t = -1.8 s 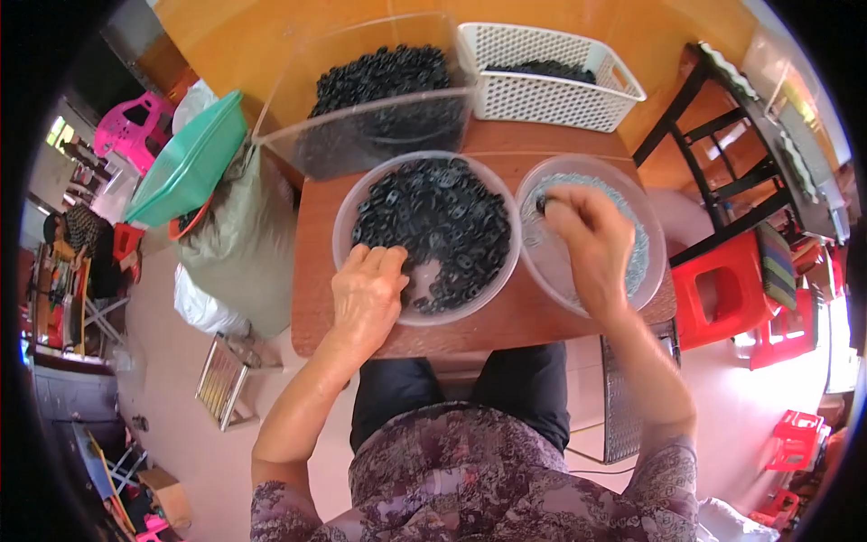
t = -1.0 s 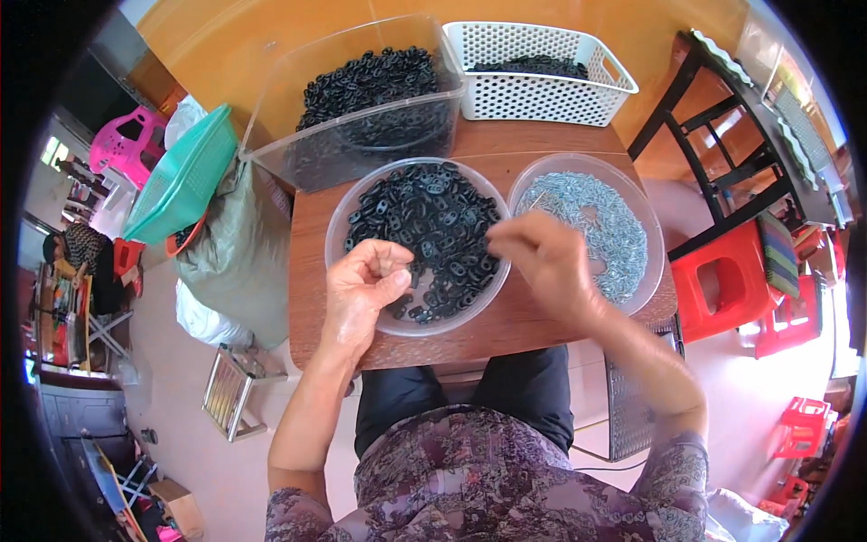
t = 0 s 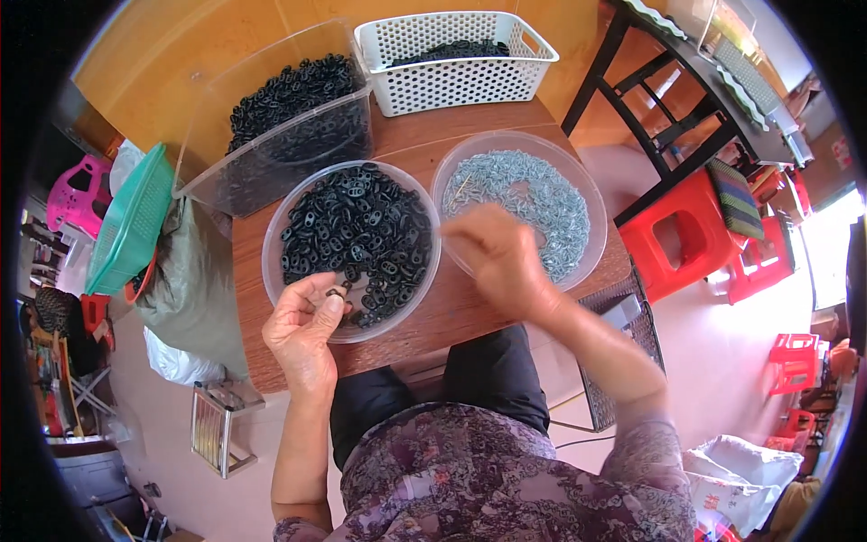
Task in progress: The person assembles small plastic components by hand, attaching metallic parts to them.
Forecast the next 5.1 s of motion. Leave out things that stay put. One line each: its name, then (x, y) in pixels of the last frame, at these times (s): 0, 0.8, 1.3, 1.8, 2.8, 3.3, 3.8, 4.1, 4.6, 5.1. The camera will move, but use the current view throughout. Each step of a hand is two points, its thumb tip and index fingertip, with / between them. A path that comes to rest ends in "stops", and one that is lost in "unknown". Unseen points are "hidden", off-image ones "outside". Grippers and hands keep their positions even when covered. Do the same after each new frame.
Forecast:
small black plastic insert: (335, 291) (329, 309) (349, 338) (371, 336) (382, 349) (382, 351) (381, 358) (374, 359) (348, 358) (354, 361)
small silver metal spring: hidden hidden hidden hidden (390, 348) (389, 352) (386, 359) (379, 358) (355, 354) (363, 357)
left hand: (340, 295)/(326, 276) (331, 312)/(328, 304) (350, 340)/(345, 330) (368, 339)/(369, 327) (384, 357)/(375, 333) (385, 359)/(372, 335) (384, 364)/(368, 339) (381, 365)/(364, 341) (346, 364)/(345, 342) (354, 365)/(355, 345)
right hand: (454, 240)/(448, 229) (497, 237)/(493, 229) (501, 247)/(501, 242) (471, 263)/(470, 256) (403, 349)/(394, 327) (403, 350)/(396, 333) (398, 353)/(389, 344) (388, 357)/(389, 349) (362, 265)/(355, 261) (362, 267)/(355, 260)

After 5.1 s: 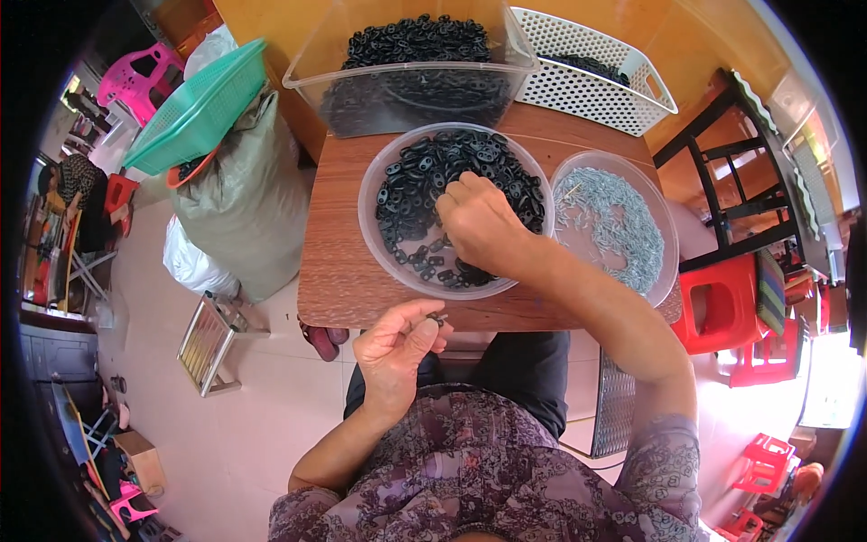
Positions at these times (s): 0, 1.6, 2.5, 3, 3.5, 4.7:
small black plastic insert: (433, 318) (450, 294) hidden hidden hidden hidden
black oval plastic shell: hidden (458, 284) (466, 296) (475, 307) (477, 320) (474, 327)
left hand: (434, 323)/(438, 303) (447, 303)/(440, 273) (464, 303)/(461, 274) (468, 318)/(462, 284) (471, 331)/(466, 289) (460, 335)/(461, 311)
right hand: (456, 229)/(453, 221) (471, 296)/(467, 282) (478, 317)/(482, 290) (481, 323)/(492, 294) (477, 334)/(492, 303) (472, 338)/(489, 309)

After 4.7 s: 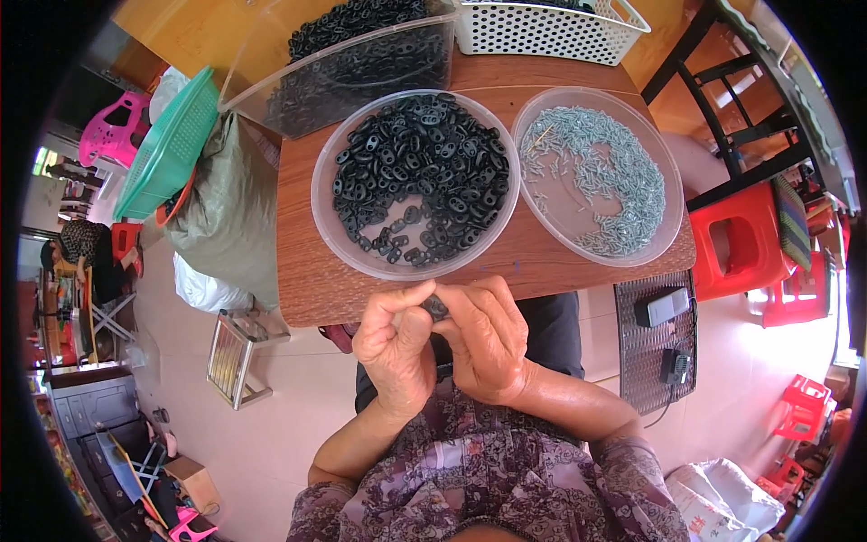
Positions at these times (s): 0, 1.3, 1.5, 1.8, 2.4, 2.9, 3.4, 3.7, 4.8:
black oval plastic shell: (435, 308) (444, 314) (443, 307) (433, 308) (441, 291) (489, 199) hidden hidden hidden
left hand: (414, 320)/(421, 292) (426, 328)/(425, 309) (428, 322)/(427, 301) (417, 324)/(410, 295) (422, 304)/(425, 281) (391, 243)/(390, 227) (408, 214)/(409, 191) (381, 201)/(386, 183) (419, 226)/(417, 206)
right hand: (439, 319)/(445, 287) (439, 323)/(448, 296) (437, 318)/(446, 290) (434, 319)/(438, 289) (440, 291)/(446, 271) (503, 193)/(493, 190) (531, 8)/(535, 2) (547, 117)/(545, 113) (537, 210)/(532, 198)

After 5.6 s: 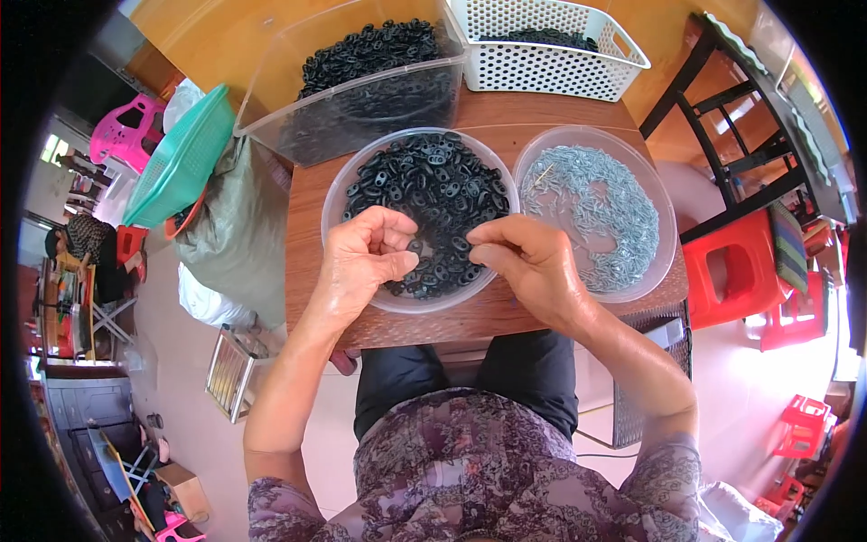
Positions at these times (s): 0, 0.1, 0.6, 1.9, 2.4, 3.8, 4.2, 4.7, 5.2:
small black plastic insert: hidden hidden hidden (432, 265) (445, 276) (473, 352) (470, 352) (469, 350) (471, 337)
left hand: (417, 260)/(412, 232) (417, 261)/(412, 233) (410, 265)/(407, 252) (430, 264)/(426, 241) (441, 282)/(427, 255) (474, 354)/(477, 341) (468, 355)/(474, 342) (470, 352)/(474, 340) (470, 338)/(473, 326)
right hand: (484, 252)/(480, 242) (458, 256)/(456, 246) (487, 245)/(481, 236) (479, 280)/(474, 269) (455, 294)/(457, 288) (552, 235)/(553, 228) (548, 235)/(546, 231) (571, 229)/(574, 222) (554, 271)/(548, 260)

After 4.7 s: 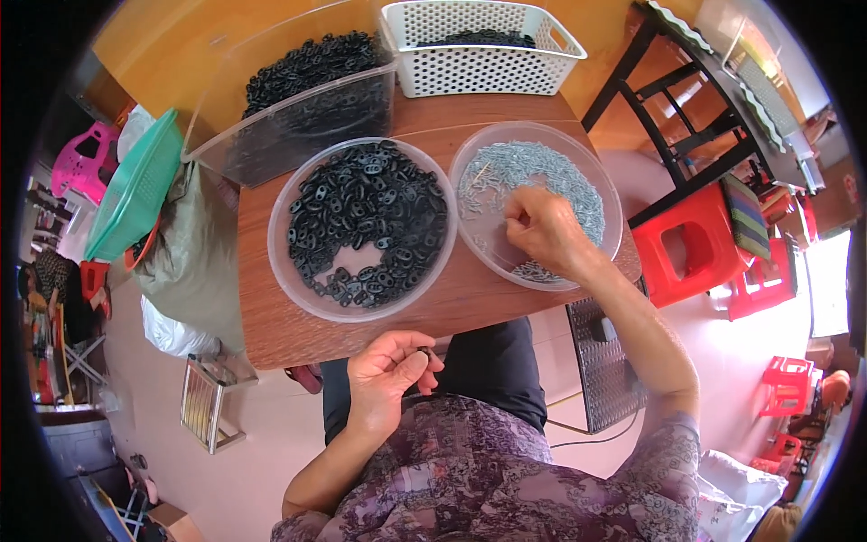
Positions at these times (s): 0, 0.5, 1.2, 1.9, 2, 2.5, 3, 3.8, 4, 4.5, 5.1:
small black plastic insert: (424, 352) (423, 339) (409, 339) (401, 356) (397, 359) (357, 346) (343, 344) (338, 314) (343, 311) (344, 302) (365, 312)
small silver metal spring: hidden hidden (419, 339) (390, 342) (386, 342) (366, 343) (350, 338) hidden hidden hidden hidden
black oval plastic shell: hidden hidden hidden hidden hidden hidden (342, 268) (360, 310) (362, 306) (364, 293) (373, 294)
left hand: (425, 354)/(428, 342) (422, 340)/(425, 328) (410, 344)/(410, 325) (402, 358)/(400, 348) (400, 361)/(396, 349) (356, 348)/(358, 329) (339, 348)/(342, 329) (338, 316)/(332, 303) (343, 314)/(337, 301) (338, 307)/(335, 296) (357, 318)/(355, 301)
right hand: (516, 223)/(518, 216) (499, 266)/(492, 255) (434, 338)/(426, 321) (418, 353)/(405, 330) (413, 355)/(399, 332) (362, 271)/(366, 258) (353, 270)/(352, 260) (373, 325)/(380, 314) (375, 322)/(386, 312) (370, 309)/(375, 293) (387, 293)/(378, 283)

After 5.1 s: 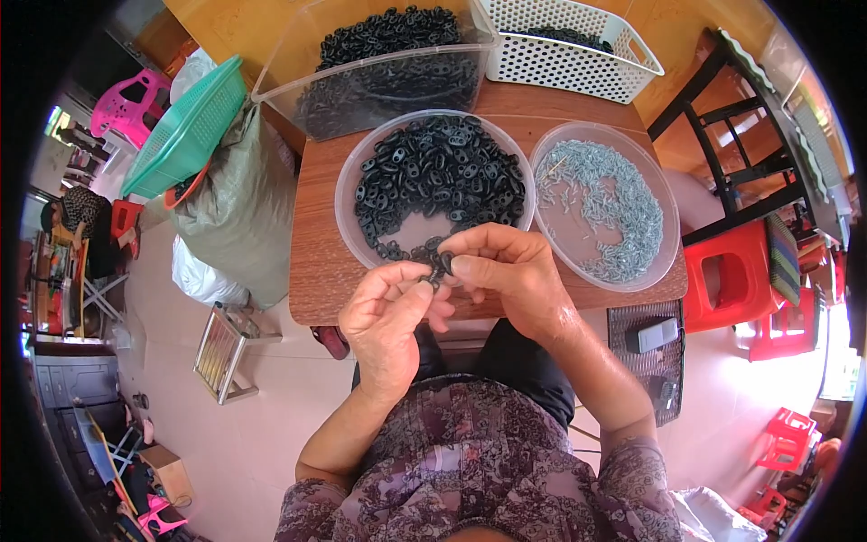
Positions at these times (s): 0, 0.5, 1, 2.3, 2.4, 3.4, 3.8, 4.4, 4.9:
black oval plastic shell: (444, 263) (441, 268) (441, 270) (443, 279) (443, 278) (449, 298) (447, 303) (448, 308) (531, 257)
left hand: (422, 285)/(423, 268) (425, 292)/(422, 272) (428, 291)/(417, 267) (438, 288)/(430, 258) (436, 287)/(430, 258) (440, 310)/(432, 274) (440, 315)/(432, 283) (439, 318)/(435, 293) (420, 268)/(416, 244)
right hand: (460, 265)/(450, 253) (456, 267)/(444, 255) (456, 268)/(445, 261) (457, 300)/(457, 273) (456, 302)/(456, 272) (453, 314)/(460, 280) (450, 319)/(456, 288) (449, 314)/(459, 289) (546, 261)/(539, 248)

